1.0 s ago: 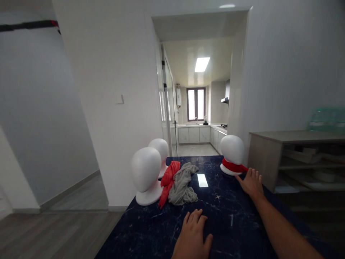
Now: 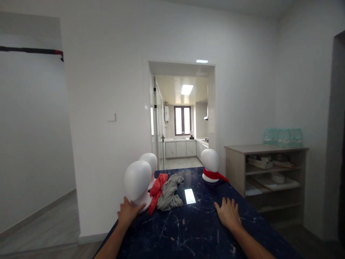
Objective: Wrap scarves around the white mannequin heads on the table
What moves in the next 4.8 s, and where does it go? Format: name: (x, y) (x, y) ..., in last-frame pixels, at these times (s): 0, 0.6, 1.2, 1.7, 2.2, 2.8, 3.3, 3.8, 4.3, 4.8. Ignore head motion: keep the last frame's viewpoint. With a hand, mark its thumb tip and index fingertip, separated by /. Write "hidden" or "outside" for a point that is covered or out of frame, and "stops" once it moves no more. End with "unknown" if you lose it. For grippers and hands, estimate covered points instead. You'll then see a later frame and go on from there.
white mannequin head: (138, 185) (132, 185) (186, 197) (188, 199) stops
gray scarf: (170, 193) (170, 193) (170, 193) (170, 193) (168, 193) (159, 227) (156, 226) (152, 224) (153, 229) (150, 236)
left hand: (142, 202)/(125, 197) (141, 195)/(126, 194) (193, 212)/(180, 200) (168, 224)/(166, 208) (168, 210)/(171, 207) (155, 225)/(156, 220) unknown

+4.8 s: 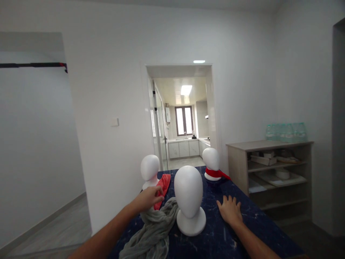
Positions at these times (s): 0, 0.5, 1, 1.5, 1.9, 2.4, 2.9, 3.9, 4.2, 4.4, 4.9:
gray scarf: (154, 232) (152, 230) (149, 228) (147, 217) (151, 221) (197, 173) (174, 190) (167, 127) (184, 172) (200, 170) (233, 151)
right hand: (219, 201)/(225, 199) (219, 201)/(225, 199) (220, 200)/(225, 198) (207, 191)/(207, 184) (178, 189)/(175, 194) (257, 163)/(250, 168) unknown

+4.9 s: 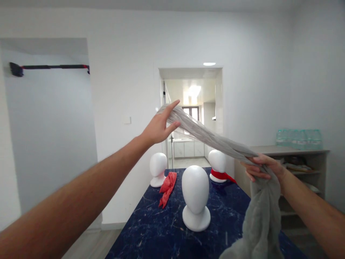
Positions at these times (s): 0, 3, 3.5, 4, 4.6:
gray scarf: (243, 154) (226, 225) (225, 226) (227, 226) (229, 228)
left hand: (181, 124)/(179, 102) (193, 227)/(193, 215) (191, 231)/(190, 210) (192, 221)/(189, 210) (190, 222)/(189, 209)

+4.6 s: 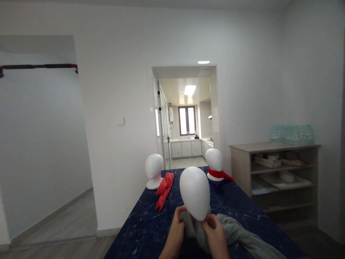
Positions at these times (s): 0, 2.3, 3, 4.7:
gray scarf: (227, 228) (201, 229) (199, 229) (198, 230)
left hand: (187, 224)/(186, 211) (196, 226)/(188, 206) (194, 220)/(189, 207) unknown
right hand: (202, 219)/(203, 220) (205, 228)/(200, 210) (207, 227)/(199, 211) (213, 226)/(203, 212)

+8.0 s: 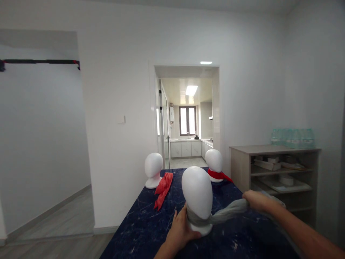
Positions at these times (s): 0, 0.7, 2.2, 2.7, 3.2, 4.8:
white mannequin head: (197, 198) (197, 198) (226, 177) stops
gray scarf: (226, 212) (233, 212) (230, 194) (236, 197) stops
right hand: (249, 204)/(247, 204) (199, 222)/(200, 204) (224, 189)/(228, 184) (223, 211)/(223, 208) (216, 213)/(219, 222) (215, 214)/(217, 221)

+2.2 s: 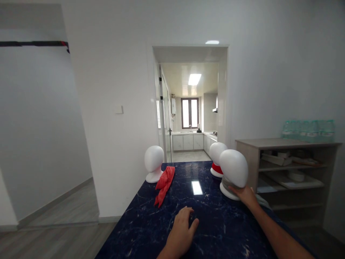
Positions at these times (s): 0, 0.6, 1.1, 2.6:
gray scarf: (237, 191) (244, 194) stops
left hand: (196, 221)/(194, 212) (195, 221)/(194, 215) (179, 205)/(179, 203) unknown
right hand: (230, 185)/(235, 179) (229, 209)/(230, 206) (222, 212)/(224, 221) (220, 213)/(222, 220)

